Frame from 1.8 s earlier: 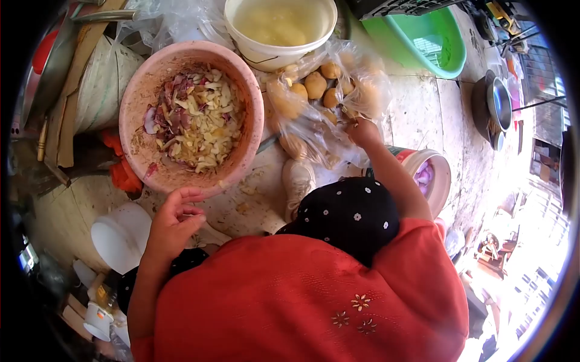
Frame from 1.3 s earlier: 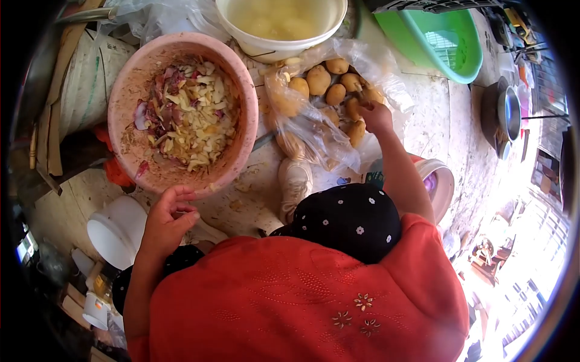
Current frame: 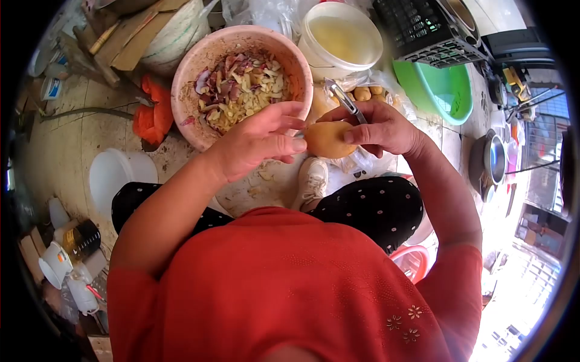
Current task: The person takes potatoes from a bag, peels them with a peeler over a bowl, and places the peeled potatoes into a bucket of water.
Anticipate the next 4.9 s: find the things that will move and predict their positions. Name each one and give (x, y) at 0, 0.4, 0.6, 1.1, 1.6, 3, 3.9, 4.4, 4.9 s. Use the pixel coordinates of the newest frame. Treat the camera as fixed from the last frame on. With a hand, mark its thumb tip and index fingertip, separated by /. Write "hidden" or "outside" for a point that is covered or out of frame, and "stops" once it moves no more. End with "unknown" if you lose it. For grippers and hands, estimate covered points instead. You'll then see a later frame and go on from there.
metal vegetable peeler: (346, 102) (270, 101) (236, 137) (276, 106) (281, 108) (259, 107) (253, 120) (238, 129) (267, 106)
oval potato: (329, 139) (238, 131) (219, 128) (230, 150) (235, 147) (229, 127) (232, 136) (225, 122) (224, 131)
left hand: (297, 143)/(297, 110) (240, 134)/(256, 107) (231, 147)/(231, 113) (247, 176)/(246, 138) (250, 171)/(253, 130) (242, 144)/(238, 112) (240, 155)/(237, 119) (234, 141)/(234, 115) (224, 146)/(236, 113)
right hand: (344, 134)/(327, 118) (280, 126)/(282, 115) (257, 157)/(258, 139) (288, 119)/(295, 117) (290, 117)/(295, 116) (273, 128)/(278, 123) (268, 135)/(276, 135) (259, 146)/(270, 140) (277, 120)/(283, 121)

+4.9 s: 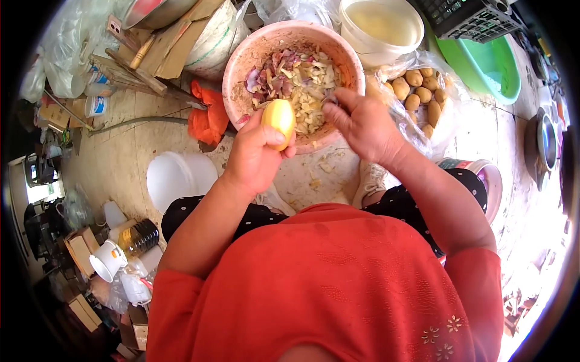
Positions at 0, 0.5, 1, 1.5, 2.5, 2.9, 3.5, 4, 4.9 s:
metal vegetable peeler: (319, 95) (328, 93) (317, 97) (293, 118) (288, 123) (321, 97) (320, 101) (315, 115) (308, 107)
left hand: (279, 137)/(288, 105) (275, 144)/(300, 104) (290, 140)/(294, 106) (286, 135)/(293, 114) (282, 134)/(288, 111) (275, 140)/(290, 110) (280, 151)/(277, 109) (284, 155)/(278, 113) (276, 149)/(272, 100)
right hand: (330, 108)/(337, 109) (335, 104)/(343, 107) (329, 111)/(338, 112) (310, 137)/(318, 128) (311, 134)/(323, 131) (331, 111)/(341, 113) (327, 115)/(337, 117) (328, 129)/(338, 131) (324, 119)/(335, 124)

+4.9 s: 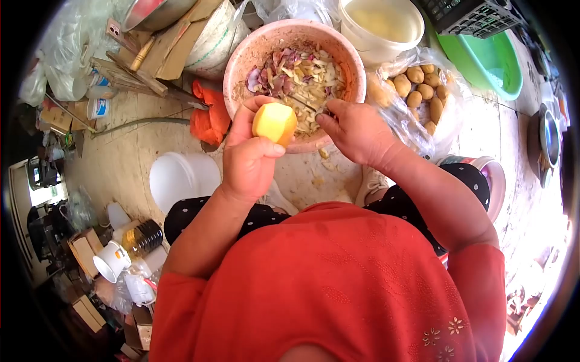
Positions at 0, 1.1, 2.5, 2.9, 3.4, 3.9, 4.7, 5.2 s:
metal vegetable peeler: (308, 105) (294, 115) (295, 109) (300, 108) (321, 98) (312, 87) (328, 90) (326, 98)
oval potato: (275, 125) (274, 126) (278, 127) (275, 125) (282, 123) (272, 116) (290, 138) (289, 131)
left hand: (275, 148)/(271, 99) (289, 139)/(283, 108) (270, 147)/(287, 117) (273, 146)/(278, 110) (281, 146)/(285, 103) (258, 112)/(283, 95) (302, 162)/(303, 128) (302, 148)/(293, 117)
right hand: (324, 117)/(336, 122) (312, 129)/(323, 126) (311, 127)/(321, 128) (318, 122)/(329, 123) (319, 108)/(331, 113) (315, 108)/(310, 123) (338, 99)/(349, 104) (337, 108)/(349, 111)

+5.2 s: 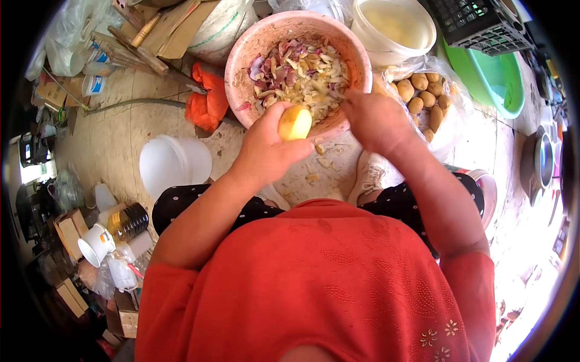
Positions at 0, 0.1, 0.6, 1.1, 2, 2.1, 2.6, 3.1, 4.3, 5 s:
metal vegetable peeler: (334, 94) (331, 88) (334, 100) (297, 105) (313, 92) (311, 99) (309, 118) (289, 115) (299, 113) (338, 91)
oval potato: (295, 124) (291, 122) (291, 127) (278, 117) (281, 116) (281, 113) (284, 125) (287, 113) (289, 125) (292, 126)
left hand: (306, 142)/(300, 110) (303, 138)/(300, 108) (294, 134)/(302, 109) (286, 131)/(279, 101) (290, 133)/(282, 101) (289, 128)/(280, 98) (287, 149)/(288, 106) (297, 130)/(297, 103) (297, 131)/(295, 106) (304, 145)/(304, 111)
right hand: (345, 106)/(356, 110) (344, 100)/(352, 104) (338, 109)/(349, 111) (316, 125)/(330, 126) (330, 109)/(342, 117) (323, 114)/(334, 119) (329, 128)/(337, 133) (313, 130)/(328, 127) (321, 125)/(332, 124) (340, 107)/(351, 107)

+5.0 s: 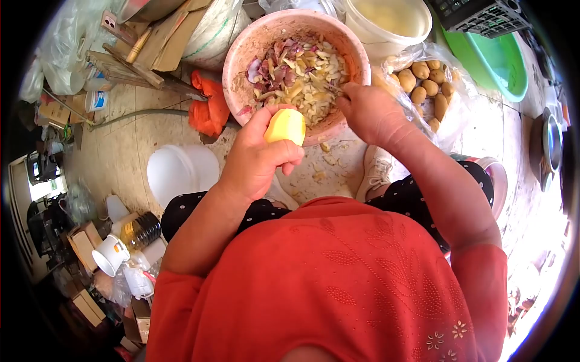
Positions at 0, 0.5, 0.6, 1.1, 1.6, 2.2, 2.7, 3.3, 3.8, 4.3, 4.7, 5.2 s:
metal vegetable peeler: (333, 89) (323, 94) (314, 86) (315, 88) (317, 92) (313, 85) (317, 86) (328, 81) (301, 94) (366, 11) (418, 30) (439, 87)
oval potato: (285, 129) (281, 129) (274, 127) (276, 123) (278, 127) (276, 131) (276, 132) (271, 127) (298, 130) (386, 27) hidden hidden
left hand: (299, 148)/(298, 113) (296, 145)/(288, 112) (289, 140)/(282, 107) (286, 142)/(295, 103) (277, 128)/(292, 104) (281, 131)/(292, 110) (271, 130)/(285, 106) (270, 131)/(280, 106) (307, 148)/(298, 104) (312, 164)/(310, 124) (299, 163)/(302, 132) (308, 143)/(309, 123)
right hand: (337, 105)/(348, 104) (331, 103)/(344, 104) (330, 102)/(342, 103) (328, 104)/(341, 108) (325, 102)/(337, 108) (325, 103)/(337, 107) (328, 98)/(341, 99) (333, 89)/(344, 93) (294, 125)/(303, 113) (383, 29)/(385, 15) (424, 51)/(426, 48) (438, 96)/(439, 94)

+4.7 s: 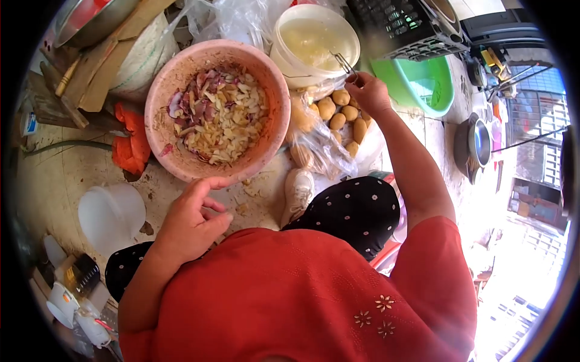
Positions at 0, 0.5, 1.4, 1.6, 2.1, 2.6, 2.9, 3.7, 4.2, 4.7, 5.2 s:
metal vegetable peeler: (344, 65) (359, 113) (357, 103) (328, 94) (238, 98) (222, 158) (216, 181) (247, 144) (246, 131) (252, 129) (240, 131)
large oblong potato: hidden hidden (346, 118) (318, 121) (214, 162) (195, 182) (205, 177) (216, 183) (218, 183) (213, 190) (207, 185)
left hand: (227, 219)/(226, 187) (231, 193)/(231, 170) (251, 177)/(248, 155) (261, 174)/(254, 145) (215, 180)/(208, 142) (207, 199)/(207, 162) (220, 197)/(211, 164) (236, 208)/(221, 163) (237, 208)/(221, 162) (227, 213)/(225, 173) (215, 204)/(215, 167)
right hand: (347, 86)/(350, 82) (358, 122)/(359, 119) (353, 121)/(351, 113) (326, 126)/(314, 106) (237, 154)/(241, 133) (241, 180)/(242, 159) (243, 193)/(241, 176) (255, 154)/(261, 149) (266, 146)/(271, 143) (260, 143)/(266, 137) (255, 146)/(261, 142)

